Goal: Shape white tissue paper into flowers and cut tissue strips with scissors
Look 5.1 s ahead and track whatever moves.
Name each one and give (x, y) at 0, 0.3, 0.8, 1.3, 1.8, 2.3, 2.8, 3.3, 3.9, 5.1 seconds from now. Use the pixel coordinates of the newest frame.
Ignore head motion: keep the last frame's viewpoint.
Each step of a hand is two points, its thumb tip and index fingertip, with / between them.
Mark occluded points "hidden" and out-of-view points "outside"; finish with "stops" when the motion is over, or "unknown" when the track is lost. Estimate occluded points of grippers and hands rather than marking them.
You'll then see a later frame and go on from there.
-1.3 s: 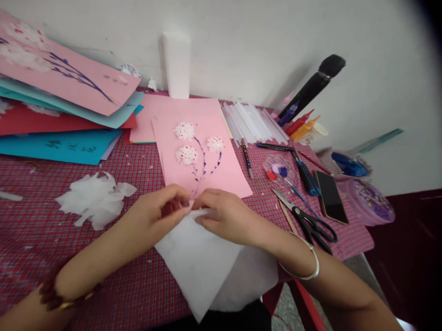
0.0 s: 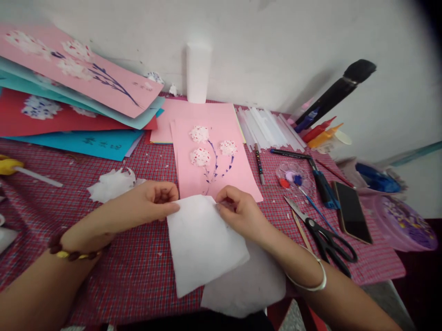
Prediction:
white tissue paper sheet: (204, 242) (204, 240) (204, 252) (203, 250) (198, 251) (208, 250) (207, 253) (224, 269) (215, 240) (208, 228)
left hand: (181, 206)/(172, 209) (193, 211)/(189, 203) (201, 220)/(197, 214) (196, 212)/(193, 217) (194, 209)/(201, 212) (195, 216)/(198, 221) (197, 209)/(208, 197) (206, 226)/(211, 236) (195, 231)/(209, 246) (182, 196)/(177, 211)
right hand: (220, 206)/(217, 207) (218, 209)/(213, 207) (204, 222)/(204, 219) (208, 223)/(208, 224) (211, 231)/(202, 233) (216, 211)/(212, 204) (218, 215)/(216, 222) (219, 226)/(223, 233) (222, 228)/(212, 230) (227, 225)/(221, 231)

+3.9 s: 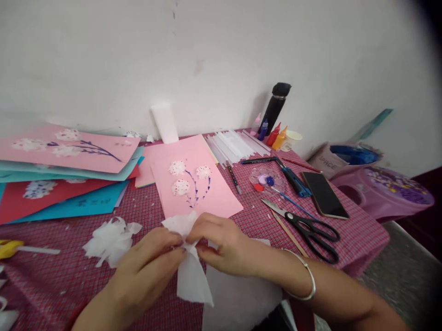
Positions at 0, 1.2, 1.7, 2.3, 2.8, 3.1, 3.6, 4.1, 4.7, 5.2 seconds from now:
white tissue paper sheet: (191, 257) (185, 248) (182, 253) (181, 230) (182, 232) (179, 255) (173, 254) (177, 254) (183, 249) (183, 248)
left hand: (173, 254)/(185, 262) (160, 227)/(159, 241) (182, 243)/(183, 249) (191, 259)/(185, 267) (195, 250)/(187, 258) (186, 236)/(177, 255) (174, 230)/(172, 246) (177, 228)/(175, 244) (184, 244)/(191, 237) (181, 248)/(184, 257)
right hand: (197, 245)/(188, 249) (201, 241)/(195, 247) (196, 247)/(191, 254) (191, 255)/(193, 250) (191, 244)/(195, 244) (196, 233)/(200, 234) (200, 251)/(178, 240) (196, 245)/(188, 248) (198, 241)/(191, 243) (198, 244)/(193, 248)

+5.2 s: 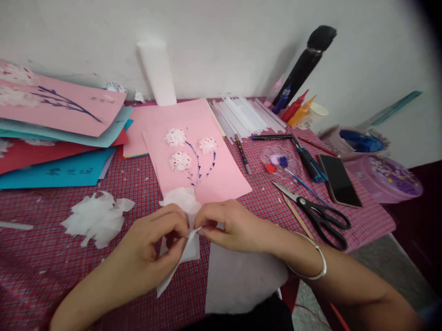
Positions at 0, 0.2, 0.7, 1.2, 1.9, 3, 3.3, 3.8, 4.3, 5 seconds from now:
white tissue paper sheet: (185, 234) (187, 240) (188, 225) (185, 220) (190, 231) (195, 236) (198, 236) (197, 238) (191, 215) (179, 207)
left hand: (182, 234)/(187, 245) (184, 230)/(190, 240) (180, 255)/(196, 241) (193, 255)/(207, 244) (181, 242)/(190, 224) (168, 228)/(181, 219) (174, 227)/(185, 221) (178, 236)/(191, 232) unknown
right hand: (202, 230)/(197, 234) (211, 227)/(194, 231) (209, 220)/(196, 219) (209, 231)/(192, 227) (210, 235)/(179, 224) (200, 238)/(183, 227) (201, 239)/(188, 228) (203, 234)/(187, 222) (214, 221)/(189, 192) (217, 215)/(194, 191)

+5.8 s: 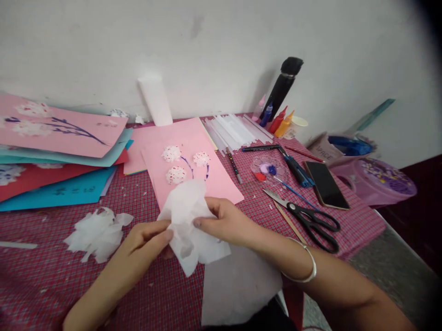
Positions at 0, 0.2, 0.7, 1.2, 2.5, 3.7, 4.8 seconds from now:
white tissue paper sheet: (191, 225) (187, 223) (190, 227) (187, 224) (181, 236) (190, 216) (192, 212)
right hand: (193, 226)/(193, 221) (189, 233)/(192, 226) (191, 223)/(190, 214) (191, 222)/(188, 213) (192, 228)/(191, 220) (195, 223)/(194, 218) (201, 204)/(198, 197)

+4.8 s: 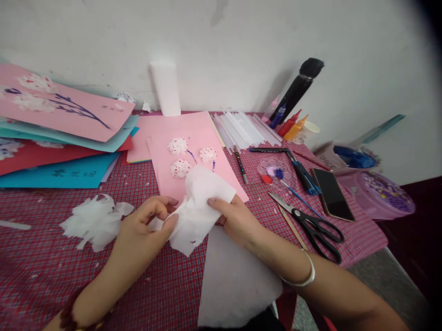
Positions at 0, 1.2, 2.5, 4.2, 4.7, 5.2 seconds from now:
white tissue paper sheet: (197, 208) (202, 204) (199, 203) outside outside outside
left hand: (174, 214)/(162, 226) (172, 221)/(184, 217) (174, 222)/(166, 231) (164, 296)/(209, 293) outside outside/(193, 305)
right hand: (207, 201)/(204, 193) (201, 212)/(200, 208) (211, 208)/(211, 210) (242, 308)/(227, 278) outside outside

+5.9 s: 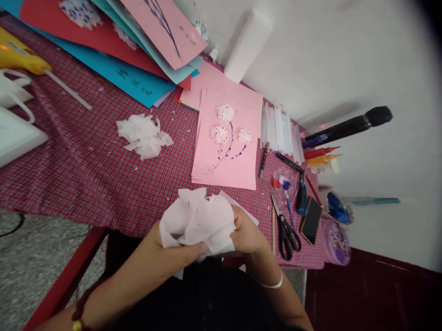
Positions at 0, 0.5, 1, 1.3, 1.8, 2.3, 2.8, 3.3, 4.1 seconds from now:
white tissue paper sheet: (198, 223) (197, 225) (199, 229) (193, 223) (194, 225) (191, 231) (188, 226) (189, 226) (194, 219)
left hand: (210, 242)/(210, 216) (203, 242)/(207, 217) (206, 261)/(213, 231) (203, 233)/(203, 213) (201, 235)/(205, 215) (200, 235)/(201, 227) (191, 226)/(193, 217) (198, 229)/(199, 220) (192, 208)/(193, 198)
right hand: (204, 252)/(197, 236) (204, 257)/(202, 246) (209, 242)/(211, 231) (207, 238)/(204, 235) (207, 238)/(199, 232) (209, 240)/(207, 240) (205, 233)/(208, 231) (207, 231)/(211, 227) (210, 208)/(212, 202)

